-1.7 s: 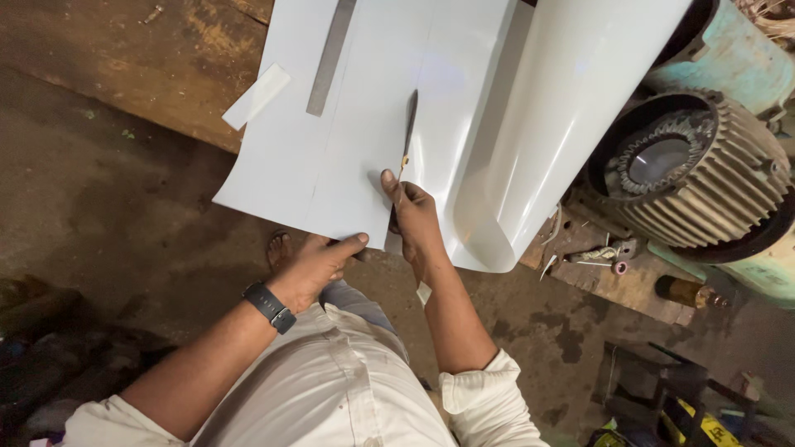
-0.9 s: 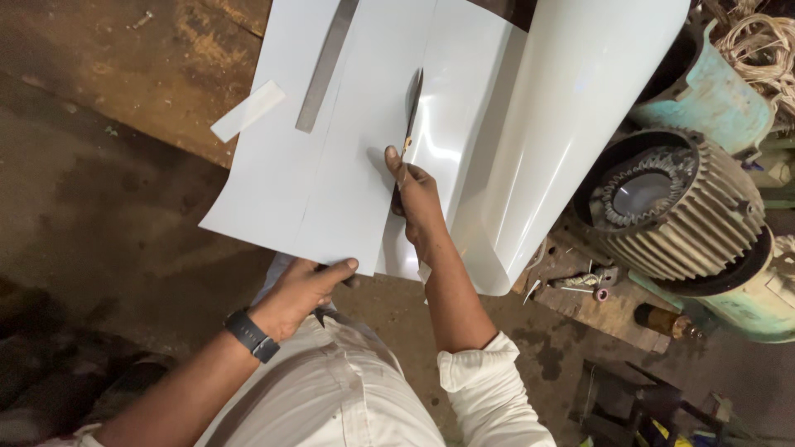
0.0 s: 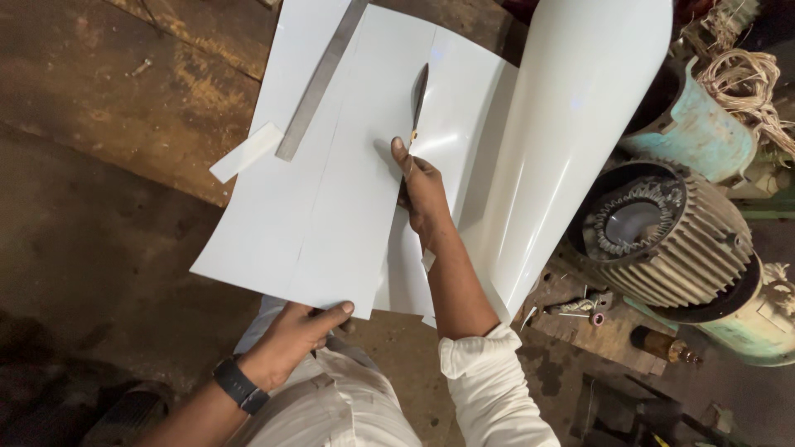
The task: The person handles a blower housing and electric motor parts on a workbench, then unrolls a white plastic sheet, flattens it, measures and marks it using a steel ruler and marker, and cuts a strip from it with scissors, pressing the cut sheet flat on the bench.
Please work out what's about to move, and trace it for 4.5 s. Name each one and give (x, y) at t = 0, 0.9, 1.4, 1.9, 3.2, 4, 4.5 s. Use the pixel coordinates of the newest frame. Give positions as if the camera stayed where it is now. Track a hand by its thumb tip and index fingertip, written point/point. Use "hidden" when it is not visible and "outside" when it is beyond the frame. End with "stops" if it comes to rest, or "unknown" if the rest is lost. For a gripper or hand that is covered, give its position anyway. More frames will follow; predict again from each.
brass-handled scissors: (414, 134) (419, 100) (423, 85) (373, 141) (333, 139) stops
large rolled white plastic sheet: (565, 143) (565, 143) (565, 143) (565, 143) outside outside hidden
rectangular white plastic sheet piece: (317, 159) (314, 152) (318, 146) (315, 122) (300, 117) stops
left hand: (349, 307)/(349, 308) (337, 307)/(340, 305) (329, 294)/(322, 280) (358, 295)/(350, 269) (65, 374)/(68, 291) outside unknown
right hand: (393, 143)/(388, 169) (398, 111)/(395, 138) (402, 97)/(402, 125) (362, 185)/(370, 177) (81, 383)/outside (202, 332)/(190, 298) (297, 313)/(305, 290)

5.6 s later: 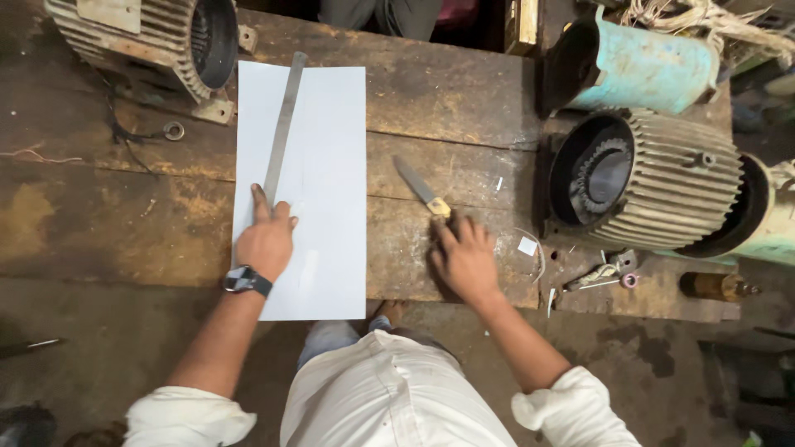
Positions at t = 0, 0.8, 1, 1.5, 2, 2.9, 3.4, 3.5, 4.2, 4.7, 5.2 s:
brass-handled scissors: (434, 202) (467, 137) stops
rectangular white plastic sheet piece: (302, 192) (353, 184) (348, 182) (392, 220) (416, 208) (437, 203) stops
short translucent plastic strip: (281, 280) (281, 280) (281, 280) (281, 280) (281, 280) (280, 279) (313, 260) (311, 264) (318, 254) (305, 264) (317, 262)
left hand: (298, 217)/(286, 208) (332, 203)/(324, 194) (304, 161)/(296, 152) (314, 253)/(313, 243) (310, 262)/(306, 253) (295, 283)/(283, 280) (328, 253)/(305, 249) (327, 255)/(307, 252) (332, 275)/(324, 273) (322, 258)/(316, 216) (314, 228)/(313, 171)
right hand: (431, 248)/(437, 219) (447, 226)/(468, 197) (351, 280)/(368, 241) (429, 258)/(438, 228) (427, 243)/(424, 216) (366, 266)/(349, 236) (358, 267)/(350, 241) (359, 268)/(351, 242) (337, 259)/(350, 243) (325, 273)/(338, 246) (332, 282)/(333, 245)

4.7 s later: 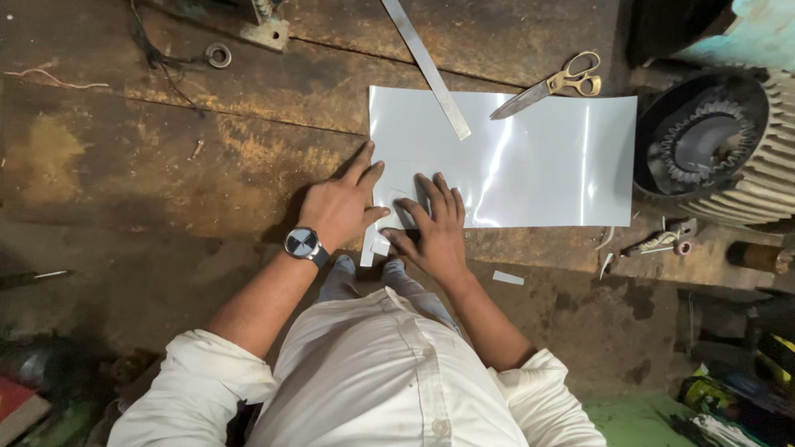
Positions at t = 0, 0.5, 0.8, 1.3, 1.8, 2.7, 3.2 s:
steel ruler: (424, 62) (424, 62) (424, 62) (432, 56) (399, 111) (384, 141) (380, 138)
short translucent plastic strip: (386, 226) (399, 225) (412, 222) (456, 199) (496, 177) stops
left hand: (383, 213)/(376, 166) (373, 180)/(374, 114) (374, 179)/(374, 142) (375, 188)/(374, 142) (377, 221)/(354, 187) (380, 178)/(384, 132) (380, 185)/(378, 122)
right hand: (390, 230)/(403, 202) (398, 241)/(400, 201) (416, 233)/(418, 198) (446, 161)/(445, 124) (403, 220)/(400, 191) (393, 222)/(392, 191) (390, 225)/(388, 191)

